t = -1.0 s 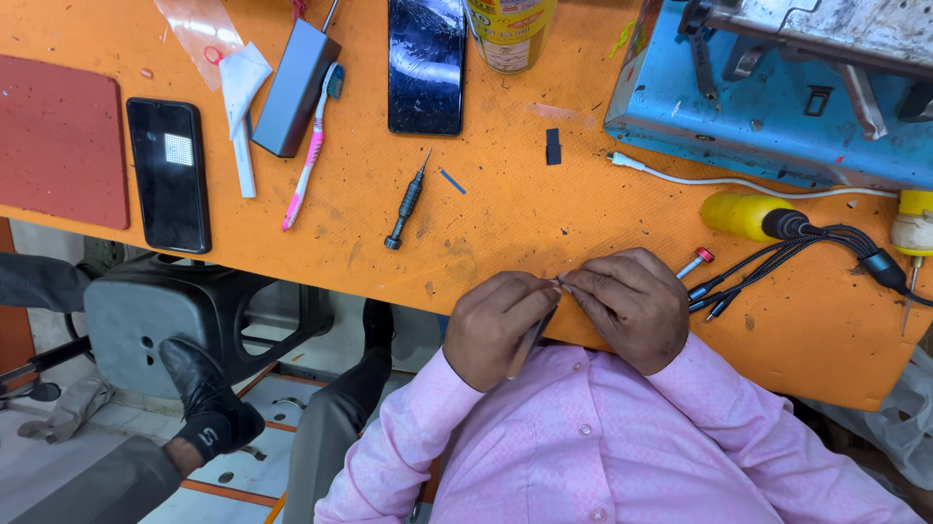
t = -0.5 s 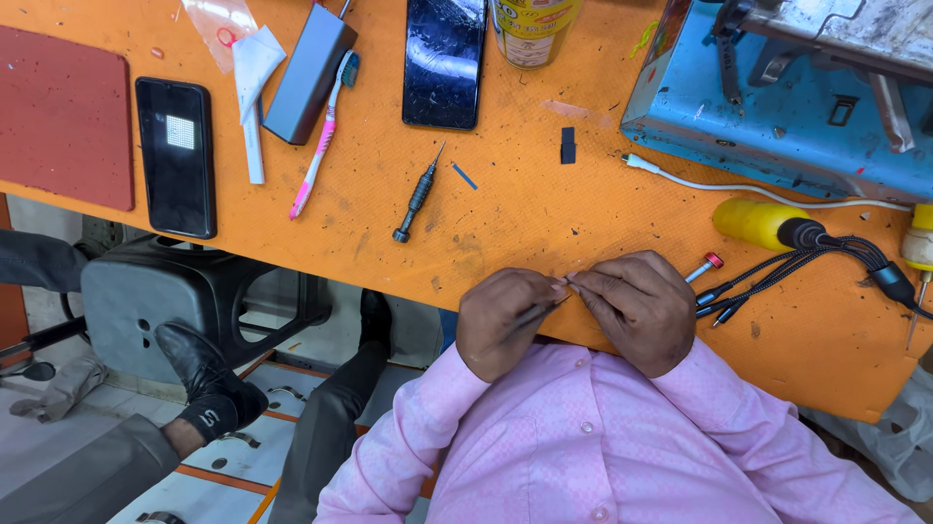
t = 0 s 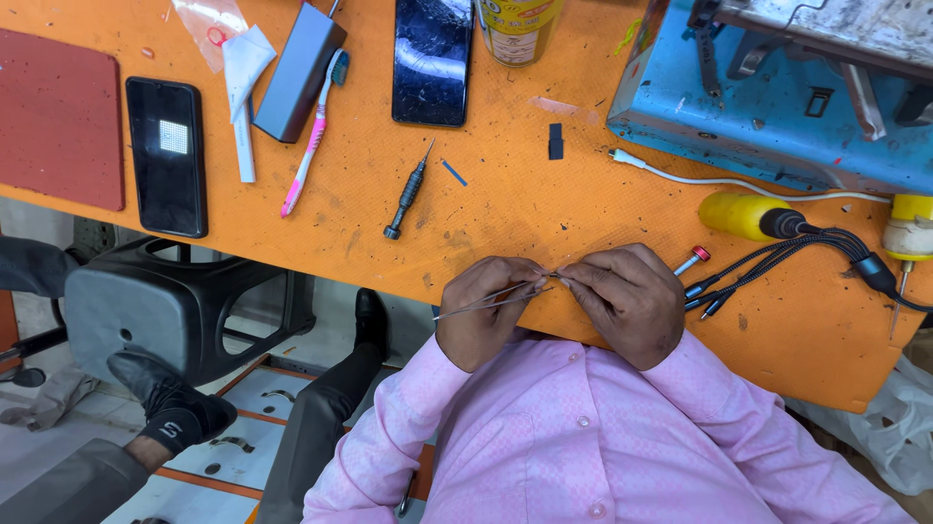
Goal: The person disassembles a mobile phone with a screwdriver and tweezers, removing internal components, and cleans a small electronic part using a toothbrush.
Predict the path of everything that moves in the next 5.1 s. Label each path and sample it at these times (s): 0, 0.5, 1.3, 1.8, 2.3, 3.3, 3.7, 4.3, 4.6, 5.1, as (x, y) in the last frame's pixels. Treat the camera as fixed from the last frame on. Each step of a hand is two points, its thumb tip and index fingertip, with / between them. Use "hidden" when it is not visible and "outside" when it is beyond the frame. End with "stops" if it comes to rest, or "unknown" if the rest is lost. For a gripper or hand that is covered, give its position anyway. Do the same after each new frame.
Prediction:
metal tweezers: (488, 301) (491, 306) (542, 299) (498, 274) (494, 286) (520, 303) (502, 266) (496, 311) (508, 323) (492, 275)
left hand: (537, 287)/(531, 276) (536, 291)/(536, 281) (541, 291)/(558, 281) (542, 293)/(550, 281) (542, 287)/(544, 273) (546, 292)/(552, 283) (543, 291)/(553, 282) (541, 296)/(537, 281) (540, 302)/(545, 286) (510, 283)/(510, 262)

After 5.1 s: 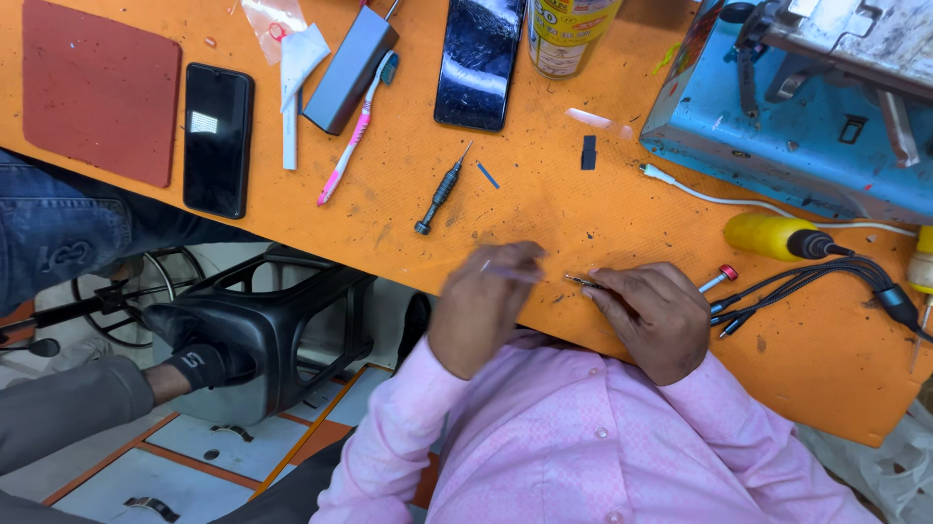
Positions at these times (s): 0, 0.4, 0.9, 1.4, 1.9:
metal tweezers: (513, 272) (526, 236) stops
small blue circuit board: (582, 279) (584, 272) (589, 273) (590, 264) (592, 260)
pink and white toothbrush: (357, 130) (357, 130) (357, 130) (449, 221) (535, 290)
left hand: (531, 280)/(533, 258) (464, 275)/(475, 247) (382, 187)/(362, 164) (433, 256)/(435, 223) (512, 321)/(543, 287)
right hand: (591, 289)/(597, 274) (590, 283)/(601, 265) (597, 289)/(607, 267) stops

